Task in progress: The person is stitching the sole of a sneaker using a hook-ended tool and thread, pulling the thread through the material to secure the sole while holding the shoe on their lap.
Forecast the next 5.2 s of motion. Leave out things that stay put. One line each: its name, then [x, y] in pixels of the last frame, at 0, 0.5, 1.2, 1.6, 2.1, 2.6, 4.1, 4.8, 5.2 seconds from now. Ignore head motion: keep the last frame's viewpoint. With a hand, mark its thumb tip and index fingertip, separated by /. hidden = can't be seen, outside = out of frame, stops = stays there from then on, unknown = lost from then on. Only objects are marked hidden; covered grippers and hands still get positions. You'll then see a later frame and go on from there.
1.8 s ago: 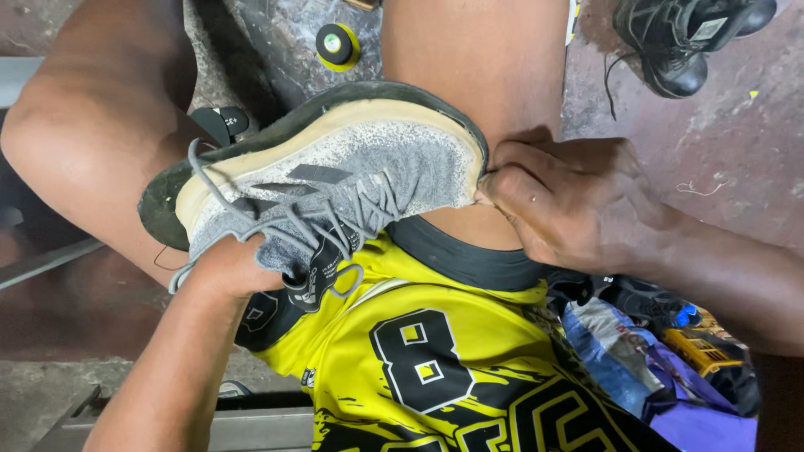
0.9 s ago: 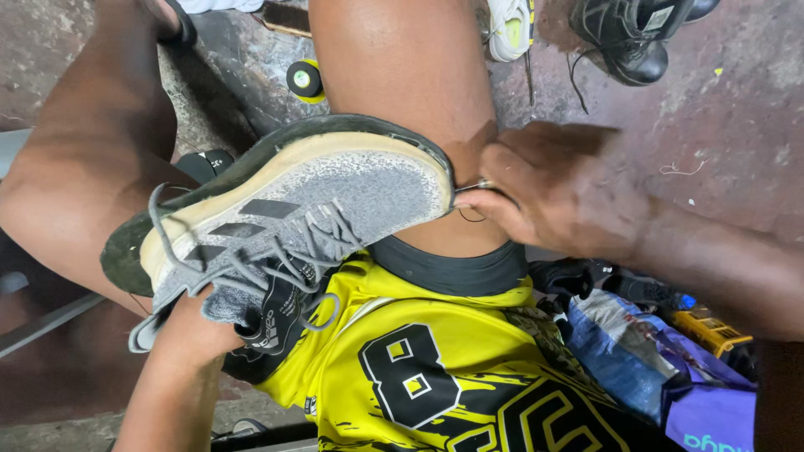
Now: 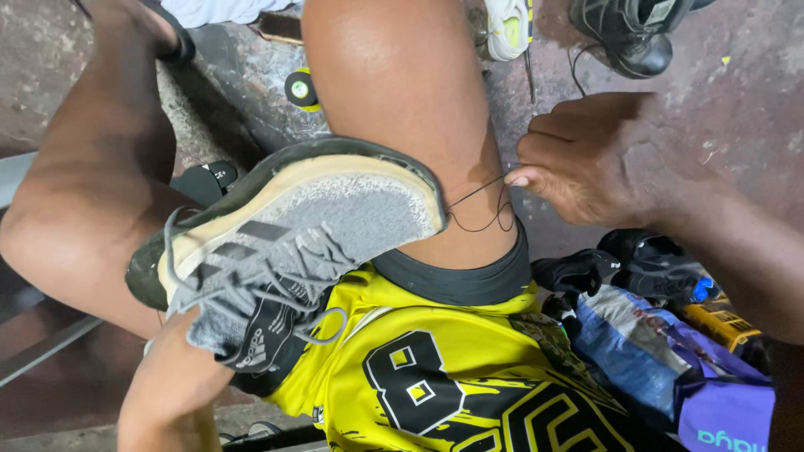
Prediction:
gray knit sneaker: [286, 241] [294, 223] [300, 211] [296, 220] [289, 222] [292, 223] [302, 240] [312, 231] [288, 239]
wooden-handled hook awl: [515, 173] [531, 194] [555, 224] [587, 218] [640, 143] [674, 94] [526, 191] [529, 191] hidden
black stitching thread: [477, 207] [484, 209] [478, 220] [478, 227] [529, 167] [498, 227] [512, 189] [477, 218] [290, 258]
left hand: [255, 304]/[256, 285] [458, 263]/[446, 227] [448, 203]/[452, 163] [508, 252]/[512, 137] [510, 259]/[504, 112] [532, 256]/[506, 121] [194, 334]/[170, 335] [196, 312]/[164, 331] [222, 351]/[159, 410]
right hand: [507, 188]/[542, 170] [502, 211]/[535, 200] [495, 240]/[497, 235] [505, 233]/[508, 228] [676, 36]/[676, 49] [719, 79]/[661, 105] [469, 214]/[496, 149] [470, 207]/[504, 150] [450, 214]/[470, 155]

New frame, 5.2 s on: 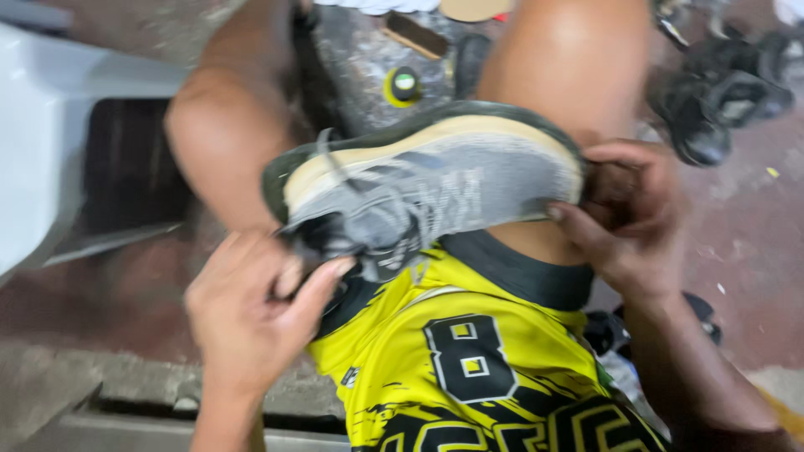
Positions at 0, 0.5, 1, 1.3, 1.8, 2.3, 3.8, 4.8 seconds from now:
gray knit sneaker: [427, 186] [448, 177] [437, 185] [438, 185] [446, 184] [453, 183] [408, 195] [449, 182]
wooden-handled hook awl: hidden hidden hidden [623, 206] [624, 206] [637, 210] [699, 220] [656, 174]
black stitching thread: [375, 210] [267, 212] [266, 214] [263, 208] [267, 227] [280, 229] [670, 202] [630, 179]
left hand: [337, 264]/[277, 292] [155, 249]/[145, 258] [375, 251]/[377, 226] [324, 264]/[308, 280] [172, 279]/[164, 286] [389, 244]/[379, 246] [360, 262]/[355, 258] [418, 286]/[424, 248]
right hand: [558, 213]/[600, 164] [573, 200]/[622, 157] [556, 205]/[601, 170] [557, 209]/[602, 171] [557, 205]/[608, 161] [567, 207]/[620, 172] [673, 214]/[662, 224] [630, 187]/[626, 208]

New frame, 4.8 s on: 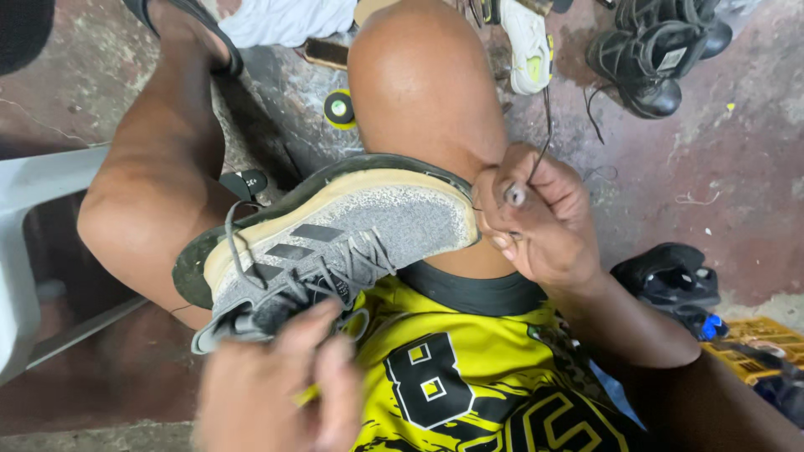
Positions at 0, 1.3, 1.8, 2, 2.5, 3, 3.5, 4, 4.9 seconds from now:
gray knit sneaker: [329, 241] [364, 230] [330, 269] [328, 265] [408, 266] [408, 267] [331, 261] [339, 240] [307, 226]
wooden-handled hook awl: [533, 173] [533, 150] [602, 194] [619, 197] [547, 227] [454, 266] [472, 242] [483, 217] [468, 193]
black stitching thread: [480, 211] hidden [507, 212] [515, 208] [549, 197] [541, 203] [214, 307] stops
left hand: [336, 347]/[331, 308] [186, 327]/[190, 304] [491, 256]/[461, 163] [478, 263]/[468, 168] [470, 293]/[424, 191] [477, 292]/[419, 200] [489, 270]/[441, 201] [476, 253]/[442, 182] [467, 225]/[437, 169]
right hand: [508, 196]/[516, 212] [503, 154]/[507, 176] [600, 143]/[578, 151] [624, 163]/[582, 166] [510, 259]/[486, 237] [498, 276]/[462, 252] [520, 252]/[488, 234] [534, 230]/[495, 208] [512, 212]/[479, 189]

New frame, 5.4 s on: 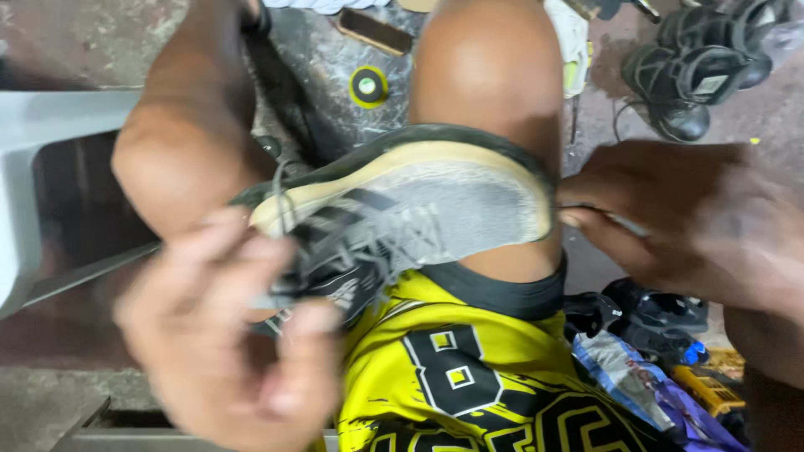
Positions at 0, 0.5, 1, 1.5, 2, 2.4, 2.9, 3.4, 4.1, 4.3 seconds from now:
gray knit sneaker: [396, 213] [424, 216] [439, 214] [438, 217] [431, 220] [436, 212] [426, 202] [378, 212] [395, 215] [395, 213]
wooden-handled hook awl: [565, 208] [668, 262] stops
black stitching thread: [304, 274] [319, 284] hidden hidden hidden [360, 284] hidden hidden hidden hidden
left hand: [316, 281]/[262, 235] [329, 305]/[282, 263] [199, 314]/[184, 300] [229, 297]/[227, 293] [365, 302]/[356, 287] [331, 300]/[318, 298] [333, 338]/[338, 332] [363, 285]/[364, 277] [329, 295]/[325, 285] [342, 297]/[337, 284]
right hand: [580, 221]/[572, 200] [380, 295]/[368, 235] [461, 239]/[453, 226] [485, 251]/[485, 243] [445, 253]/[440, 245] [433, 254]/[425, 246] [450, 226]/[445, 209] [394, 241]/[389, 225] [359, 272]/[359, 264] [350, 282]/[352, 277]

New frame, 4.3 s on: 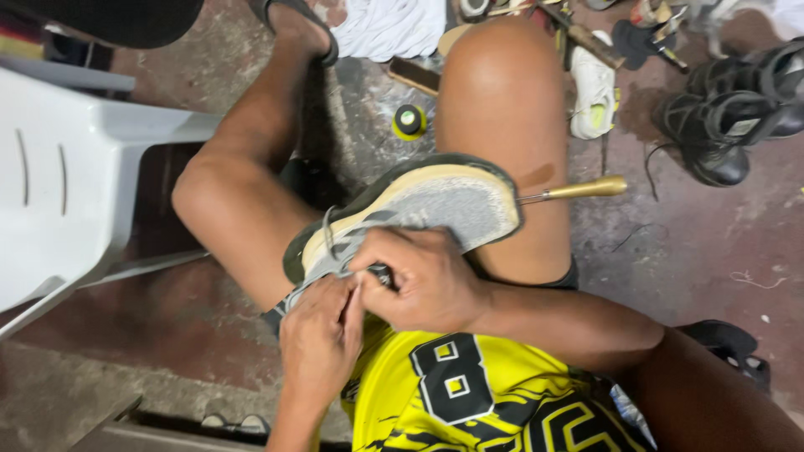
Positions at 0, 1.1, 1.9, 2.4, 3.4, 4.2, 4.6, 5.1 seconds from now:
gray knit sneaker: [408, 213] [395, 247] [410, 242] [410, 236] [399, 240] [399, 243] [393, 241] [438, 206]
wooden-handled hook awl: [583, 190] [550, 224] [530, 230] [532, 230] [537, 228] [531, 233] [570, 227] hidden
black stitching thread: hidden hidden hidden hidden hidden hidden [536, 230] [549, 239]
left hand: [356, 291]/[352, 280] [374, 305]/[376, 272] [397, 296]/[408, 271] [398, 294]/[411, 272] [377, 290]/[382, 258] [368, 293]/[363, 250] [357, 293]/[358, 254] [429, 273]/[412, 241]
right hand: [364, 272]/[366, 266] [527, 263]/[533, 203] [573, 239]/[546, 234] [558, 241]/[540, 232] [554, 232]/[548, 216] [546, 235]/[547, 216] [551, 242]/[595, 218] [569, 234]/[603, 232]

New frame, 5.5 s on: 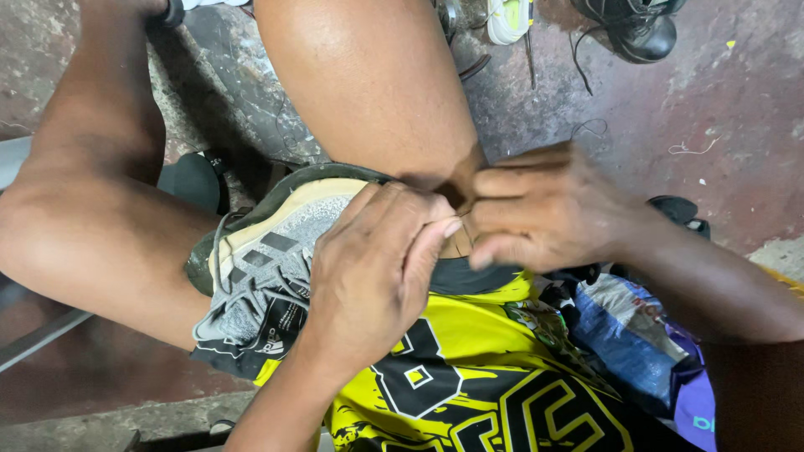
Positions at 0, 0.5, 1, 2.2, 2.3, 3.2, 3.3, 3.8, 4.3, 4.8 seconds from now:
gray knit sneaker: [286, 251] [284, 249] [275, 249] [257, 273] [254, 284] [317, 258] [303, 266] [300, 260] [363, 217] [337, 223]
wooden-handled hook awl: hidden hidden [577, 189] [556, 217] [573, 217] [609, 156] [613, 149] [540, 207] [527, 192] [504, 162]
black stitching thread: [465, 223] [455, 267] [457, 241] [484, 239] [487, 239] [521, 238] [515, 234] [512, 215] [509, 195] [496, 134]
left hand: [451, 223]/[442, 211] [435, 260]/[440, 219] [469, 271]/[466, 163] [448, 255]/[394, 155] [448, 269]/[403, 174] [519, 289]/[443, 201] [502, 288]/[425, 196] [518, 271]/[454, 168] [159, 385]/[158, 381] [268, 331]/[252, 338]
right hand: [469, 260]/[492, 217] [472, 292]/[471, 280] [514, 233]/[511, 225] [525, 235]/[518, 232] [537, 235]/[526, 225] [515, 113]/[507, 95] [532, 102]/[523, 82] [539, 203]/[526, 157] [494, 217]/[503, 150] [456, 207]/[480, 140]

